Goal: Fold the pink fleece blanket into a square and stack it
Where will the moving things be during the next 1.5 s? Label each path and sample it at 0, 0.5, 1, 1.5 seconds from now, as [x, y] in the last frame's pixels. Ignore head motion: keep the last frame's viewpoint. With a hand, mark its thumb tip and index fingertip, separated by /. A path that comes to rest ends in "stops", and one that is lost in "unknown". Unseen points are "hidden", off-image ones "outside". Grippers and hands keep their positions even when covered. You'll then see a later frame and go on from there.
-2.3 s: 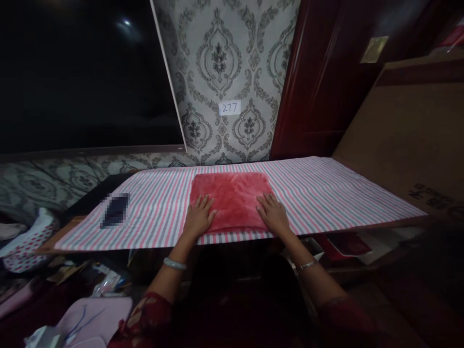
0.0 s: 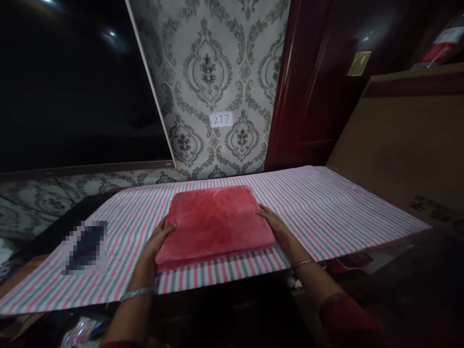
folded pink fleece blanket: [215, 224] [213, 224] [241, 204] [249, 217]
left hand: [178, 222]/[172, 214] [180, 217]/[171, 208] [207, 200]/[196, 190] [221, 208]/[204, 198]
right hand: [255, 210]/[252, 204] [253, 210]/[251, 203] [296, 189]/[294, 182] [309, 250]/[306, 251]

